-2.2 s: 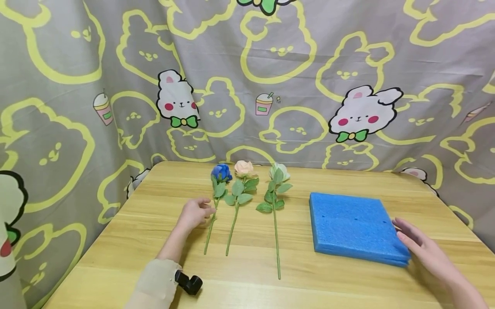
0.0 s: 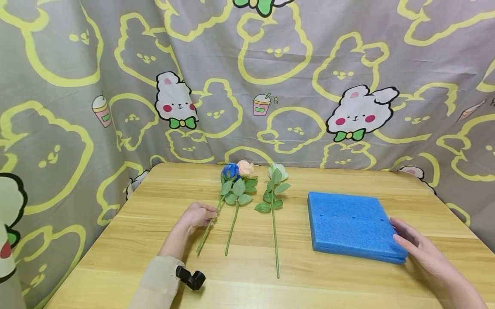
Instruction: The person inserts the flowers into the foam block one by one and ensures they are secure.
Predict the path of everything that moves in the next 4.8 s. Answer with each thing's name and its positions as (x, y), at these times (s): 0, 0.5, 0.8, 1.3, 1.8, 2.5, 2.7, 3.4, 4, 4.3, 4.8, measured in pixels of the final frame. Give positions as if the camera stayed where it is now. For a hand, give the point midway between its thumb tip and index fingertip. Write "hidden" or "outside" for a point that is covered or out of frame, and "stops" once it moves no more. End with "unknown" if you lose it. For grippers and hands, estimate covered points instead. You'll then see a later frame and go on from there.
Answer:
blue artificial rose: (223, 198) (223, 189) (226, 185) (234, 180) (243, 175) (262, 171) (274, 169) (319, 168) (356, 169) (373, 168) (392, 165)
left hand: (216, 215) (219, 209) (222, 206) (230, 202) (242, 198) (260, 194) (271, 193) (316, 195) (351, 194) (367, 194) (389, 189)

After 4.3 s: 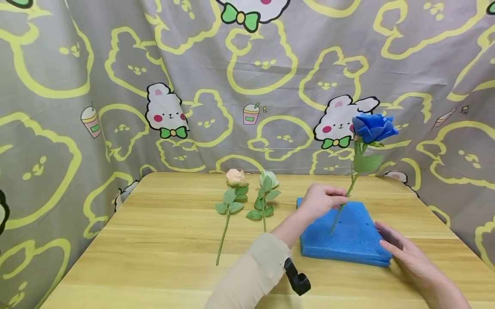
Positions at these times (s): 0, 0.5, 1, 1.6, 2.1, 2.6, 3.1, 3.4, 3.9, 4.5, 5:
blue artificial rose: (356, 173) (374, 169) (380, 168) (384, 172) (383, 174) (384, 178) (385, 181) stops
left hand: (352, 197) (372, 192) (380, 189) (383, 194) (381, 196) (382, 200) (381, 203) (382, 206) (381, 206) (372, 201) (346, 186)

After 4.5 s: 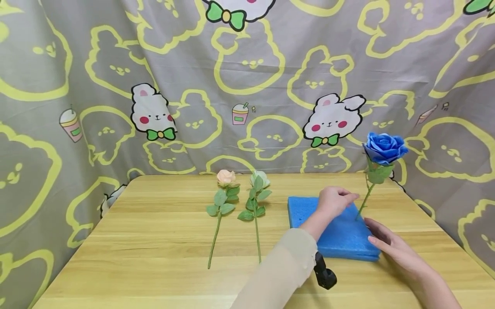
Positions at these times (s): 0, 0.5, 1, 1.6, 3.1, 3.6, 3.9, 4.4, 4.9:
left hand: (360, 198) (335, 185) (302, 177) (269, 192) (257, 223) (261, 225) (263, 225) stops

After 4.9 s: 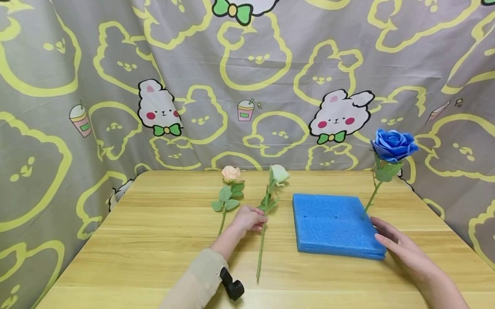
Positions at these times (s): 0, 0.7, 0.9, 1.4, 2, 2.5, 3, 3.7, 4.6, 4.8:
pale green artificial rose: (266, 208) (269, 187) (273, 181) (288, 170) (315, 153) (335, 145) (346, 147) (350, 151) (356, 159) (355, 161)
left hand: (268, 219) (270, 200) (273, 199) (286, 195) (312, 182) (333, 176) (345, 175) (350, 176) (351, 186) (351, 188)

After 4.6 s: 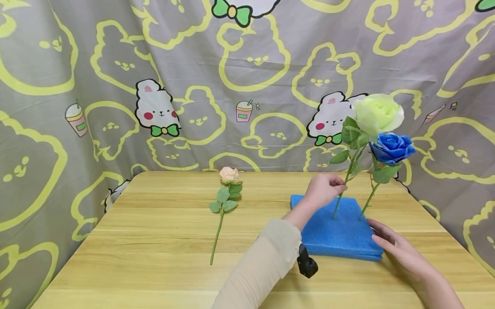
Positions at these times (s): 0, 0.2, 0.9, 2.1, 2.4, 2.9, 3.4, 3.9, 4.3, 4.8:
left hand: (349, 188) (348, 190) (346, 193) (291, 186) (267, 182) (236, 187) (219, 203) (219, 218) (222, 223) (222, 226)

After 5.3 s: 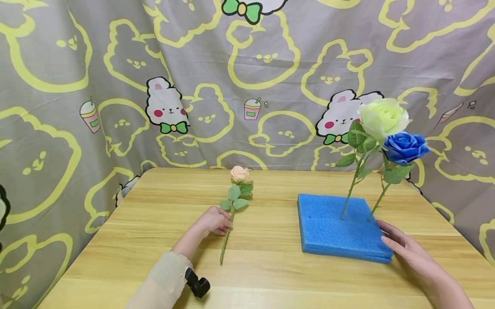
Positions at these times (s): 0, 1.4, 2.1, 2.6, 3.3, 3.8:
peach artificial rose: (233, 209) (270, 182) (295, 163) (315, 159) (322, 160) (326, 162)
left hand: (232, 224) (269, 204) (293, 190) (312, 187) (320, 189) (322, 191)

